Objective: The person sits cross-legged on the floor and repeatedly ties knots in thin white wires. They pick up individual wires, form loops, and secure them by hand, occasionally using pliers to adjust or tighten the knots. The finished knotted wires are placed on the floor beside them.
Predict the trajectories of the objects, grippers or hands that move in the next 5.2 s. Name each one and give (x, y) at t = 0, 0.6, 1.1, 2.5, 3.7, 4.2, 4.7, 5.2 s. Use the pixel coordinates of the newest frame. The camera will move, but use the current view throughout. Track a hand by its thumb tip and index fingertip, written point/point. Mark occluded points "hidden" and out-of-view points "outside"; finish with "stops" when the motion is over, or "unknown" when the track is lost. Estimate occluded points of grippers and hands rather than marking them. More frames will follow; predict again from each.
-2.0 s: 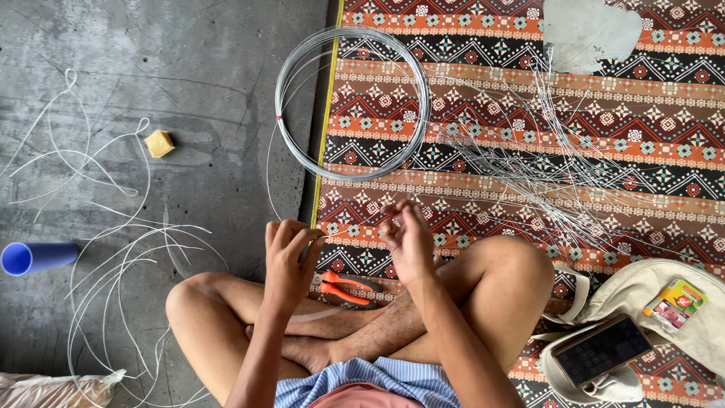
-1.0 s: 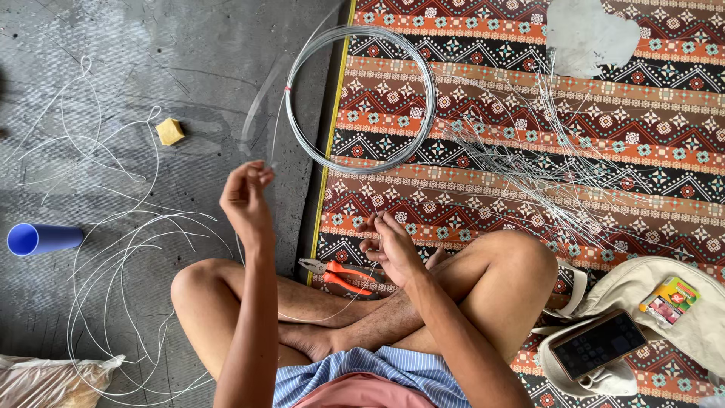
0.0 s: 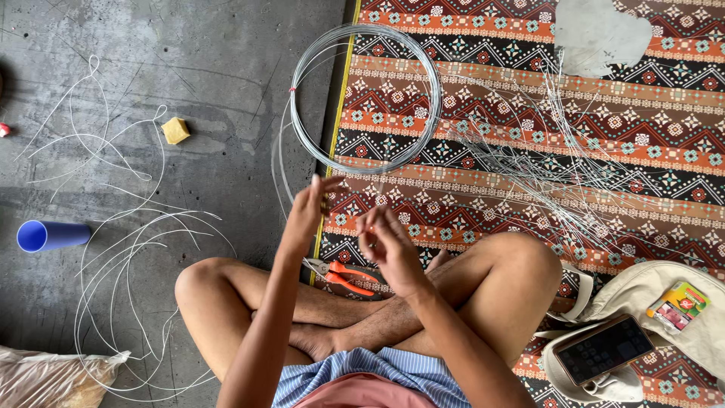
long thin white wire strand: (317, 193) (303, 223) (301, 168) (317, 181) (312, 191) (311, 183) (271, 211) (305, 197)
left hand: (320, 181)/(342, 183) (337, 93)/(349, 94) (386, 86)/(388, 86) (389, 151)/(389, 149) (308, 184)/(313, 178) (310, 170)/(319, 160) (244, 209)/(252, 202) (297, 194)/(299, 186)
right hand: (377, 218)/(369, 227) (348, 232)/(337, 244) (395, 185)/(387, 191) (401, 183)/(391, 186) (392, 201)/(381, 199) (397, 205)/(388, 200) stops

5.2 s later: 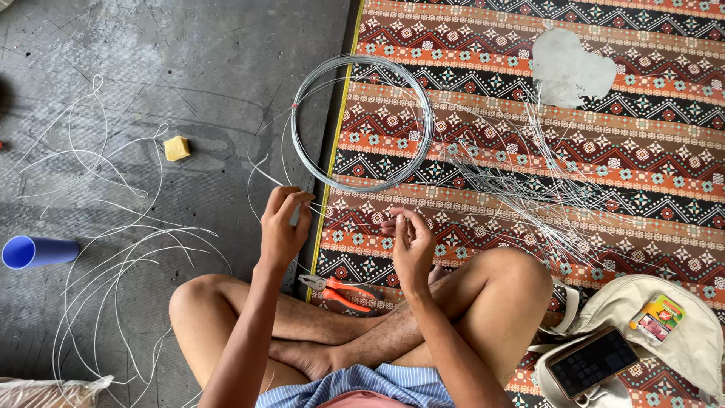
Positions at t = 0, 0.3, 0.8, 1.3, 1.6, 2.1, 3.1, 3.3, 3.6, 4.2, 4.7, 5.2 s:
long thin white wire strand: (312, 207) (324, 197) (295, 229) (302, 210) (300, 208) (295, 195) (283, 194) (287, 187) (290, 179) (294, 177) (306, 193) (306, 192)
left hand: (305, 204)/(308, 196) (317, 193)/(317, 186) (280, 189)/(292, 195) (281, 131)/(280, 131) (282, 121)/(279, 122) (279, 113)/(276, 114) (263, 113)/(262, 114) (263, 110)/(265, 110) (244, 119)/(247, 120) (317, 86)/(319, 77) (330, 81)/(327, 70) (325, 71)/(325, 67)
right hand: (399, 217)/(389, 212) (401, 217)/(392, 212) (401, 215)/(392, 213) (403, 214)/(394, 211) (397, 213)/(387, 211) (397, 208)/(389, 202) (393, 209)/(385, 199) (392, 203)/(384, 193) (397, 202)/(390, 190) (400, 196)/(390, 187) (404, 196)/(395, 189) (411, 195)/(398, 187)

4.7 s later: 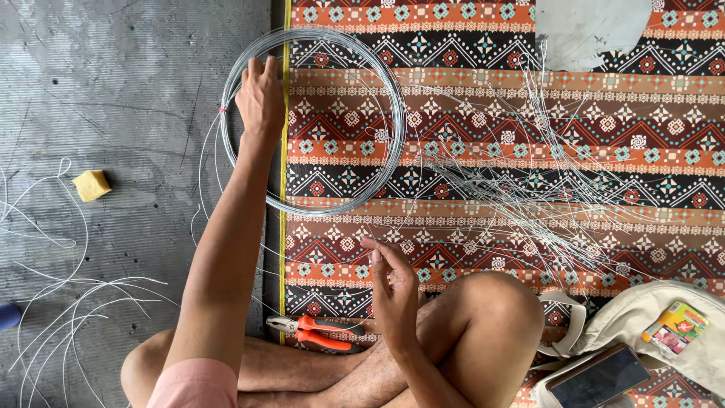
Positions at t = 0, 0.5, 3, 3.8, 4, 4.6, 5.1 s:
long thin white wire strand: (263, 246) (263, 244) (209, 254) (193, 380) (187, 393) outside outside
left hand: (280, 78)/(273, 65) (271, 67)/(269, 63) outside (60, 368)/(73, 363) outside outside outside/(170, 401)
right hand: (375, 254)/(364, 242) (384, 248)/(369, 235) (448, 312)/(399, 307) (301, 379)/(299, 374) (325, 368)/(314, 363) (322, 364)/(309, 350) outside

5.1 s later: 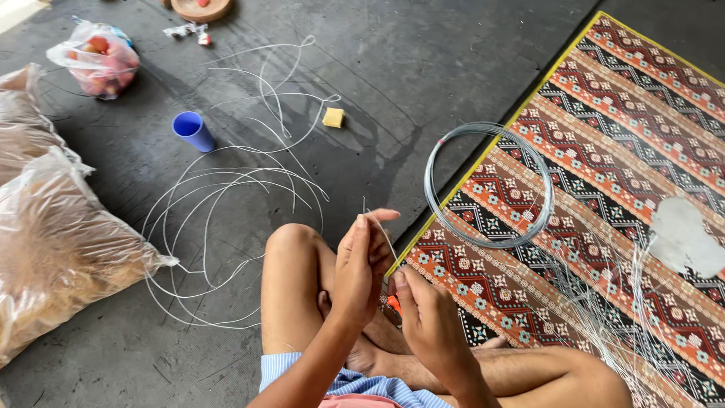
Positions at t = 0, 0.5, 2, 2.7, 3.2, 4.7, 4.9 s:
long thin white wire strand: (383, 232) (386, 246) (467, 264) (486, 259) (523, 207) (365, 223) (315, 185)
left hand: (365, 219)/(394, 217) (378, 228)/(394, 247) (438, 296)/(450, 290) (422, 300)/(423, 301) (416, 316)/(418, 314) (303, 225)/(314, 225) (107, 256)/(131, 253)
right hand: (398, 277)/(397, 289) (391, 279)/(394, 278) (508, 243)/(513, 243) (564, 228)/(567, 235) (661, 126)/(626, 116) (465, 225)/(464, 224) (494, 180)/(496, 181)

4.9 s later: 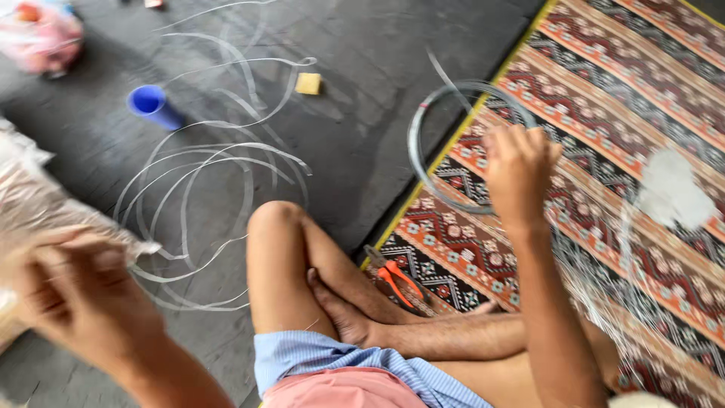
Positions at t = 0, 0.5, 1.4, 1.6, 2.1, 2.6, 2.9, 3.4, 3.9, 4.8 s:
long thin white wire strand: (289, 159) (146, 260) (389, 280) (390, 277) (392, 200) (423, 138) (426, 117) (371, 133) (397, 149) (355, 216)
left hand: (61, 253)/(89, 248) (153, 254)/(157, 244) (357, 311)/(364, 307) (344, 301)/(349, 293) (345, 211)/(350, 209) (356, 112)/(372, 135) (361, 94)/(379, 117) (367, 131)/(384, 143) (394, 225)/(408, 235) (378, 232)/(389, 225)
right hand: (487, 140)/(490, 141) (458, 116)/(457, 104) (435, 193)/(422, 195) (450, 192)/(439, 195) (511, 194)/(511, 175) (458, 189)/(442, 211) (449, 185)/(432, 205) (494, 166)/(477, 173) (507, 159)/(494, 160) (439, 184)/(428, 187)

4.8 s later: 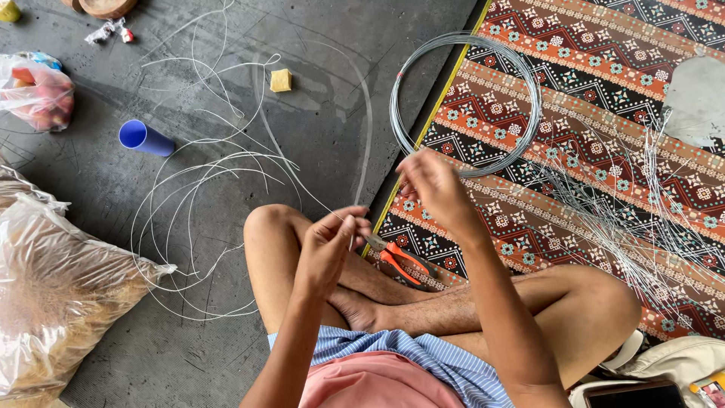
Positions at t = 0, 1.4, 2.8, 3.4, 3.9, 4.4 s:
long thin white wire strand: (328, 210) (333, 205) (336, 196) (323, 206) (325, 211) (326, 216)
left hand: (353, 221)/(366, 212) (343, 204)/(344, 200) (342, 195)/(341, 196) (340, 206)/(338, 201) (344, 210)/(341, 208) (348, 212)/(344, 211)
right hand: (406, 162)/(399, 166) (362, 219)/(361, 221) (359, 217)/(355, 221) (358, 219)/(358, 215) stops

